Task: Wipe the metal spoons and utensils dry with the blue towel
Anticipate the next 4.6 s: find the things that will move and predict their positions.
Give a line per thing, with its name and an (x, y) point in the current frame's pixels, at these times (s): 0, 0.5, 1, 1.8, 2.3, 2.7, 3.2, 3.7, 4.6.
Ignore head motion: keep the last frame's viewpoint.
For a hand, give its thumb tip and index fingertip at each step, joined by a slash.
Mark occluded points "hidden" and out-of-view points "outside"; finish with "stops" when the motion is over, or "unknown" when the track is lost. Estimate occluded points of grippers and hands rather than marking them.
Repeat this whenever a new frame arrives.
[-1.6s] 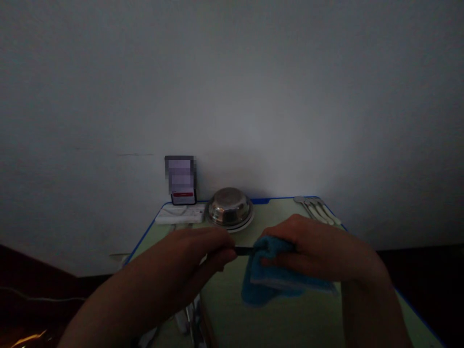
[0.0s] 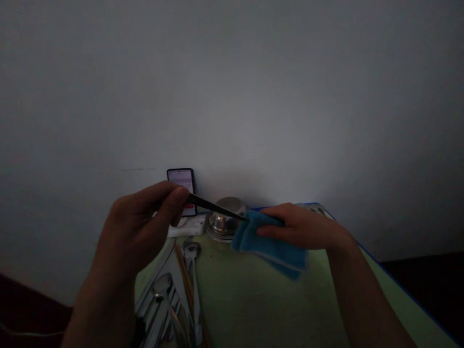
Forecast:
metal spoon: (226, 213) (238, 225) (238, 221) (242, 222) (241, 229) (242, 229) (242, 229) (242, 232) (239, 223)
blue towel: (268, 243) (278, 251) (272, 222) (274, 222) (274, 253) (278, 254) (277, 253) (277, 255) (273, 243)
left hand: (184, 195)/(180, 213) (221, 230)/(214, 229) (231, 228)/(218, 241) (236, 230)/(226, 244) (229, 232)/(217, 244) (231, 232)/(218, 245) (230, 233)/(217, 246) (231, 233)/(219, 245) (223, 228)/(209, 242)
right hand: (261, 233)/(258, 234) (264, 236)/(260, 230) (268, 204)/(264, 205) (271, 204)/(269, 204) (259, 239)/(259, 236) (260, 241)/(261, 237) (257, 244)/(257, 235) (258, 245)/(255, 239) (261, 238)/(261, 224)

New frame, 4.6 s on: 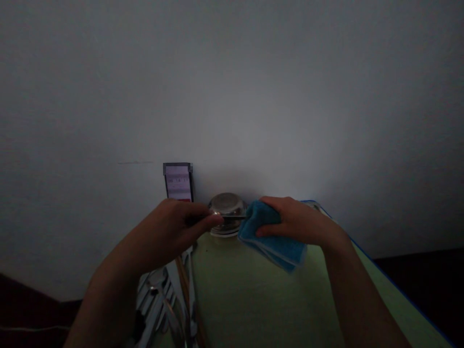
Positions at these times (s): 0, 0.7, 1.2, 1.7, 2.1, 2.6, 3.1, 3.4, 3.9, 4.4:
metal spoon: (236, 217) (238, 216) (235, 217) (238, 217) (238, 215) (239, 220) (240, 225) (241, 228) stops
blue towel: (270, 238) (273, 231) (268, 233) (273, 233) (271, 234) (273, 240) (274, 245) (274, 248) (274, 250) (274, 252)
left hand: (220, 222)/(206, 236) (221, 223)/(208, 237) (218, 220)/(208, 232) (221, 223)/(209, 236) (221, 221)/(210, 234) (225, 227)/(215, 240) (229, 228)/(216, 241) (231, 231)/(217, 243) stops
right hand: (257, 233)/(259, 220) (262, 217)/(254, 207) (262, 213)/(253, 210) (261, 217)/(257, 211) (258, 221)/(263, 219) (259, 226)/(260, 226) (257, 233)/(260, 233) (257, 236)/(258, 234) (257, 239)/(260, 237) (257, 240)/(259, 237)

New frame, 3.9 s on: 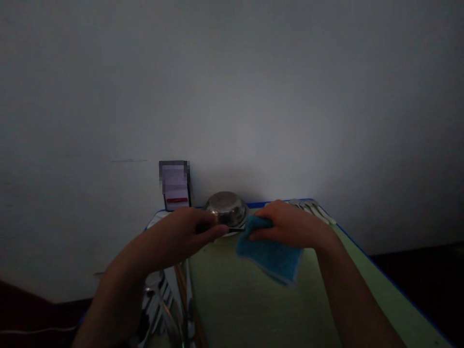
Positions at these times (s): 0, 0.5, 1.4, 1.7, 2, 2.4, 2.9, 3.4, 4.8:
right hand: (252, 239)/(255, 236) (252, 239)/(254, 236) (252, 244)/(254, 241) (253, 244)/(254, 242) (253, 244)/(254, 244) (253, 245)/(255, 244) (253, 245)/(254, 245) (254, 245)/(256, 246) (253, 248)/(259, 247)

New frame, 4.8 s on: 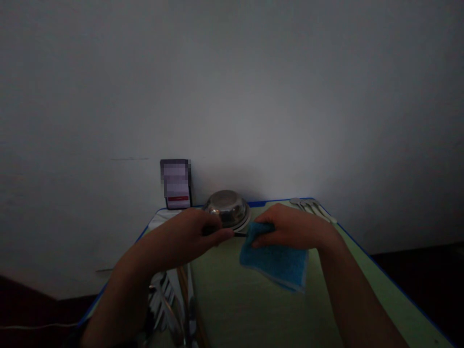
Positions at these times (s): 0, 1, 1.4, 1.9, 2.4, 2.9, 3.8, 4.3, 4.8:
metal spoon: (241, 234) (241, 235) (241, 235) (241, 235) (241, 236) (241, 236) (231, 213) (231, 222) (230, 224)
blue towel: (273, 256) (273, 257) (273, 257) (273, 257) (273, 258) (273, 258) (266, 222) (263, 244) (261, 241)
left hand: (235, 233)/(217, 247) (234, 234)/(217, 248) (235, 233)/(217, 248) (235, 233)/(217, 248) (235, 233)/(217, 247) (235, 233)/(217, 248) (225, 219)/(213, 234) (218, 228)/(205, 242) (218, 229)/(208, 242)
right hand: (255, 247)/(260, 246) (256, 248)/(258, 247) (255, 248)/(259, 248) (255, 248)/(258, 247) (255, 248)/(258, 248) (256, 248)/(260, 247) (258, 197)/(266, 207) (251, 232)/(251, 224) (252, 226)/(254, 224)

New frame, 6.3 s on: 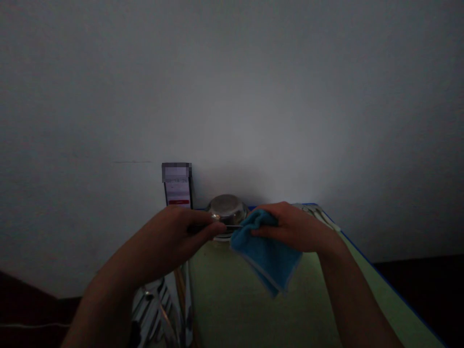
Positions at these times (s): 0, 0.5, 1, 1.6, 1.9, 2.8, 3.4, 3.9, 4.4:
left hand: (223, 231)/(210, 245) (225, 233)/(211, 245) (225, 232)/(211, 246) (229, 233)/(214, 245) (230, 231)/(215, 245) (232, 233)/(217, 244) stops
right hand: (254, 234)/(248, 231) (254, 239)/(256, 239) (254, 237)/(256, 237) (254, 239)/(258, 237) (254, 239)/(256, 236) (254, 241)/(256, 236) (254, 242)/(255, 237) (253, 242)/(252, 238) (253, 243)/(251, 240)

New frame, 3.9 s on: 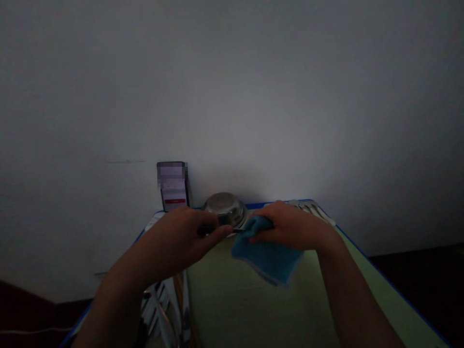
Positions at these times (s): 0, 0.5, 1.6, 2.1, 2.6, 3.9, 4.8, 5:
metal spoon: (239, 230) (239, 231) (240, 232) (231, 221) (227, 217) (239, 225) stops
blue towel: (267, 250) (266, 252) (267, 253) (264, 243) (261, 240) (267, 246) stops
left hand: (231, 232)/(217, 243) (232, 232)/(218, 243) (232, 231)/(217, 243) (214, 224)/(199, 239) (217, 221)/(203, 236) (229, 230)/(213, 238) stops
right hand: (252, 241)/(251, 236) (252, 241)/(250, 238) (249, 244)/(248, 239) (251, 225)/(252, 227) (253, 218)/(255, 223) (253, 233)/(244, 228) stops

